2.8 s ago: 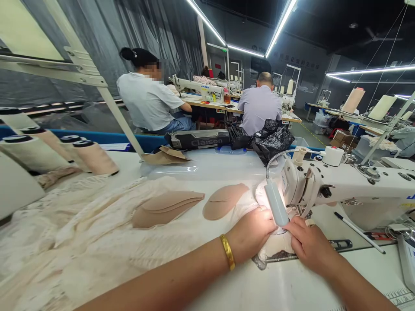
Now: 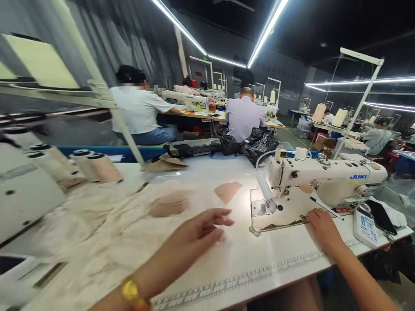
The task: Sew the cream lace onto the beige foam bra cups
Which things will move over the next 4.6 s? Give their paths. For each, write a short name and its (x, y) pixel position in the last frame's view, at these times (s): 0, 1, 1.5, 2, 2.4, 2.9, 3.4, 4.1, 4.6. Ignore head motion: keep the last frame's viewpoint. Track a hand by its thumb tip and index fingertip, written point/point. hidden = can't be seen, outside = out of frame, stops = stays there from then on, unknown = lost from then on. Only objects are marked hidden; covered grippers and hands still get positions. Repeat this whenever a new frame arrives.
black thread snips: (308, 219) (320, 220) stops
cream lace piece: hidden (254, 239) (258, 265) (248, 269) (242, 248) (243, 246) (238, 249) (238, 216) (234, 209)
beige foam bra cup: (169, 204) (169, 204) (169, 204) (169, 204) (190, 200) (224, 216) (239, 229) (242, 219) (248, 214)
left hand: (226, 229)/(228, 214) (232, 238)/(252, 223) (255, 227)/(247, 236) (250, 228)/(238, 236) (197, 199)/(194, 198) (226, 201)/(226, 206) (250, 233)/(258, 216) (232, 231)/(228, 232) (251, 224)/(250, 231)
right hand: (308, 215)/(305, 221) (294, 237)/(292, 223) (268, 225)/(267, 230) (262, 230)/(265, 239) (259, 222)/(263, 233) (261, 218)/(266, 229) (251, 232)/(257, 233) (260, 220)/(254, 230) (271, 221)/(257, 225)

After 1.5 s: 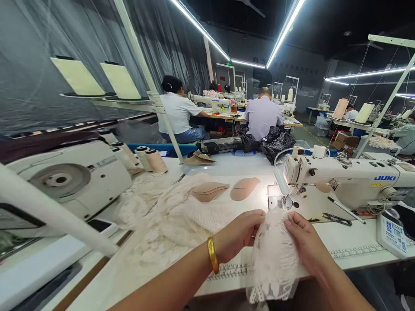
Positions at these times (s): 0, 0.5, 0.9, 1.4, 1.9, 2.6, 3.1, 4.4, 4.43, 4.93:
cream lace piece: (275, 255) (265, 258) (260, 238) (260, 236) (256, 238) (256, 209) (253, 202) stops
beige foam bra cup: (209, 190) (209, 190) (213, 190) (245, 204) (256, 218) (259, 208) (265, 202) stops
left hand: (273, 220)/(265, 227) (268, 220)/(256, 227) (221, 190)/(219, 189) (246, 193)/(246, 198) (267, 225)/(274, 210) (251, 221)/(247, 222) (267, 218)/(267, 224) (272, 218)/(274, 222) stops
right hand: (285, 219)/(283, 225) (278, 224)/(281, 233) (276, 216)/(278, 227) (278, 212)/(282, 223) (269, 224)/(274, 226) (277, 215)/(270, 223) (287, 217)/(273, 219) (290, 231)/(289, 234) (289, 227)/(286, 229) (289, 221)/(281, 224)

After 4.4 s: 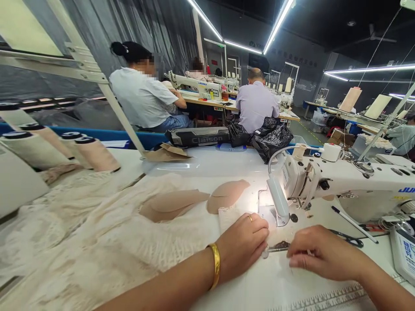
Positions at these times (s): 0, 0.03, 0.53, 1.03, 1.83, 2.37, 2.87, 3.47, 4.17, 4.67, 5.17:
cream lace piece: (237, 216) (236, 216) (238, 217) (239, 214) (244, 203) (251, 197) (251, 272) (255, 282) (257, 284) (257, 283) (293, 304)
beige foam bra cup: (253, 226) (253, 227) (257, 227) (259, 223) (259, 212) (257, 207) (246, 298) outside outside outside outside
right hand: (290, 267)/(288, 269) (289, 258)/(285, 258) (288, 244)/(276, 247) (285, 239)/(275, 236) (288, 229)/(278, 222) (285, 229)/(278, 226) (267, 292)/(265, 260) (279, 303)/(280, 257) (281, 286)/(285, 246) (278, 289)/(279, 247) (290, 275)/(283, 266)

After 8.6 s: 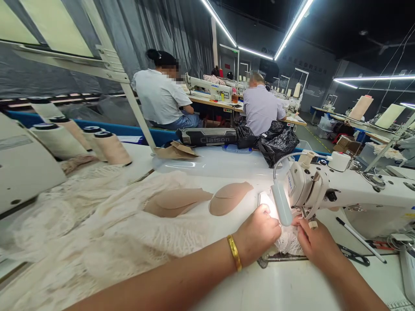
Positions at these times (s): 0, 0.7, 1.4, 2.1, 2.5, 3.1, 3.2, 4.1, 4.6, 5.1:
cream lace piece: (285, 240) (277, 240) (280, 241) (281, 240) (282, 240) (283, 241) (283, 241) (266, 200) (270, 204) (270, 204)
beige foam bra cup: (280, 230) (274, 231) (278, 234) (280, 233) (279, 233) (281, 234) (281, 234) (268, 202) (272, 204) (272, 204)
left hand: (275, 229)/(272, 238) (269, 259)/(277, 241) (264, 240)/(269, 241) unknown
right hand: (303, 229)/(292, 227) (282, 251)/(278, 229) (297, 234)/(283, 234) (300, 234)/(283, 225) (303, 226)/(293, 225) (303, 225)/(294, 227) (303, 228)/(293, 229) (296, 237)/(283, 237) (295, 239)/(285, 235) (284, 257)/(274, 257)

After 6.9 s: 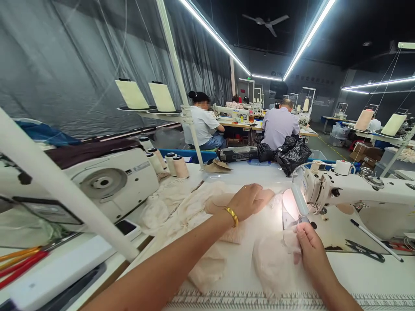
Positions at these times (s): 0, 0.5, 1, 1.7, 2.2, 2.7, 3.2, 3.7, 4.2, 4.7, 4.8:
cream lace piece: (276, 259) (275, 258) (279, 266) (276, 211) (273, 212) (269, 213) (270, 213) (271, 206) (271, 205) (273, 201) (273, 201)
beige foam bra cup: (263, 199) (263, 196) (279, 240) (278, 216) (281, 223) (278, 221) (278, 220) (281, 213) (282, 213) (282, 209) (282, 208)
left hand: (259, 201)/(261, 198) (272, 198)/(269, 196) (278, 243)/(287, 229) (274, 228)/(271, 231) (280, 238)/(283, 243) (285, 234)/(286, 242) (293, 234)/(288, 241) (295, 228)/(291, 227) (292, 227)/(291, 228) (291, 222)/(293, 223) (288, 221)/(292, 221)
right hand: (298, 225)/(297, 243) (303, 226)/(295, 236) (292, 249)/(293, 243) (298, 231)/(289, 231) (303, 238)/(296, 241) (309, 238)/(297, 235) (309, 238)/(298, 237) (307, 233)/(299, 231) (311, 234)/(301, 234) (309, 231)/(300, 228) (309, 231)/(300, 228)

